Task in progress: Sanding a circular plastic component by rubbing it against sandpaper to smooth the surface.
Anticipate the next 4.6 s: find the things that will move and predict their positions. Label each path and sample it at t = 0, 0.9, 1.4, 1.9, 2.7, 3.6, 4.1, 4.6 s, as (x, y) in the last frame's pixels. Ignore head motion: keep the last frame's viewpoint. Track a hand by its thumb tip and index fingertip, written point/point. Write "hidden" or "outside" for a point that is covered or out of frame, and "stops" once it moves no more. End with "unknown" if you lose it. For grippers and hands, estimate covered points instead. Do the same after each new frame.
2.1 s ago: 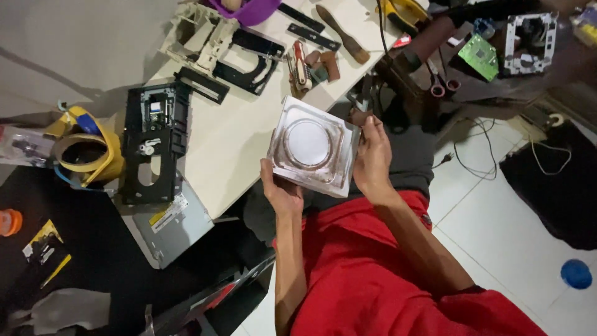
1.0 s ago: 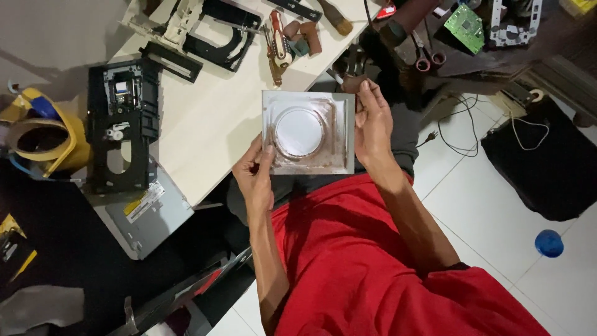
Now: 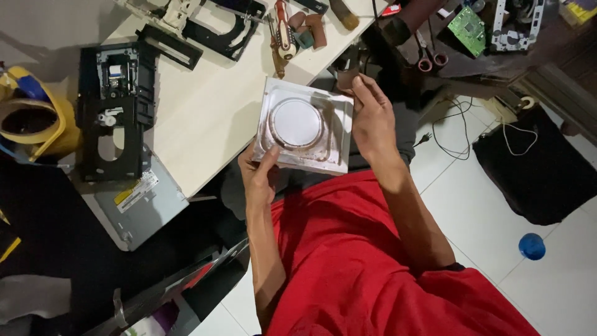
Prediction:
square silver drive cover with circular recess: (304, 126) (279, 118) (283, 123) (306, 141) (328, 145) (317, 118) (313, 116) (312, 115)
small folded piece of sandpaper: (347, 80) (315, 104) (259, 131) (299, 131) (310, 131) (284, 135) (279, 133) (277, 131)
left hand: (278, 140)/(274, 124) (247, 143)/(243, 143) (223, 133)/(254, 123) (263, 130)/(269, 143) (292, 118)/(303, 143) (253, 116)/(270, 106) (255, 118)/(268, 111) (249, 112)/(259, 102)
right hand: (356, 80)/(349, 73) (317, 108)/(314, 93) (269, 138)/(263, 135) (296, 135)/(292, 121) (309, 129)/(311, 123) (280, 124)/(292, 124) (279, 129)/(290, 127) (274, 129)/(279, 127)

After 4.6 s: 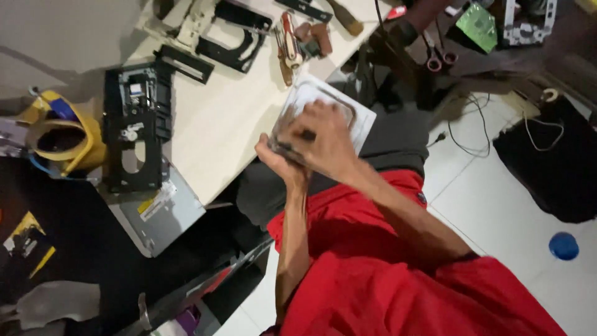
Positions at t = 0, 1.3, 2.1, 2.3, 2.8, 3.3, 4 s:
square silver drive cover with circular recess: (323, 124) (325, 124) (322, 123) (323, 124) (311, 128) (300, 130) (303, 120)
small folded piece of sandpaper: (289, 141) (291, 133) (283, 128) (286, 125) (283, 116) (270, 117) (264, 114)
left hand: (262, 123)/(272, 113) (261, 121)/(270, 117) (264, 122)/(279, 122) (264, 113)/(282, 119) (264, 85)/(277, 101) (249, 81)/(260, 89) (251, 97)/(257, 98)
right hand: (286, 139)/(291, 137) (281, 135)/(293, 133) (278, 127)/(287, 123) (279, 121)/(289, 118) (277, 108)/(279, 106) (264, 109)/(262, 102) (261, 112)/(266, 110)

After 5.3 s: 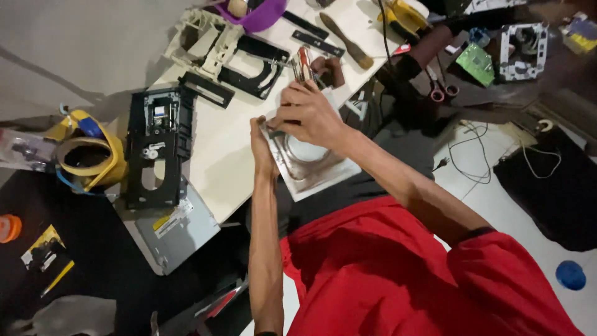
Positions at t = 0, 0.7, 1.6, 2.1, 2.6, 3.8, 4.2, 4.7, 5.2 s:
square silver drive cover with circular recess: (311, 149) (314, 149) (309, 156) (312, 150) (312, 143) (330, 152) (331, 153) (330, 149) (332, 146)
small folded piece of sandpaper: (274, 127) (289, 124) (289, 121) (309, 104) (339, 128) (353, 135) (353, 136) (351, 132) (315, 134)
left hand: (264, 112)/(272, 110) (265, 114)/(269, 116) (268, 114)/(275, 117) (264, 113)/(271, 114) (240, 111)/(266, 110) (308, 138)/(296, 129) (311, 150)/(298, 128) (302, 122)/(284, 119) (297, 120)/(286, 114)
right hand: (269, 124)/(276, 126) (289, 118)/(290, 116) (285, 120)/(294, 118) (304, 106)/(306, 103) (338, 124)/(338, 123) (351, 131)/(354, 133) (351, 131)/(355, 132) (348, 128)/(351, 127) (316, 129)/(321, 118)

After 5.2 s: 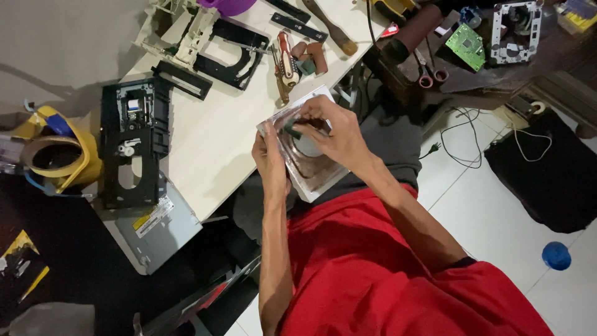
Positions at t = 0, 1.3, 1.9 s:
square silver drive cover with circular recess: (312, 143) (314, 146) (316, 160)
small folded piece of sandpaper: (295, 130) (281, 133) (283, 143)
left hand: (272, 117)/(263, 108) (258, 121)/(271, 136) (255, 125)/(277, 134)
right hand: (296, 124)/(300, 113) (287, 131)/(282, 132) (294, 149)/(283, 144)

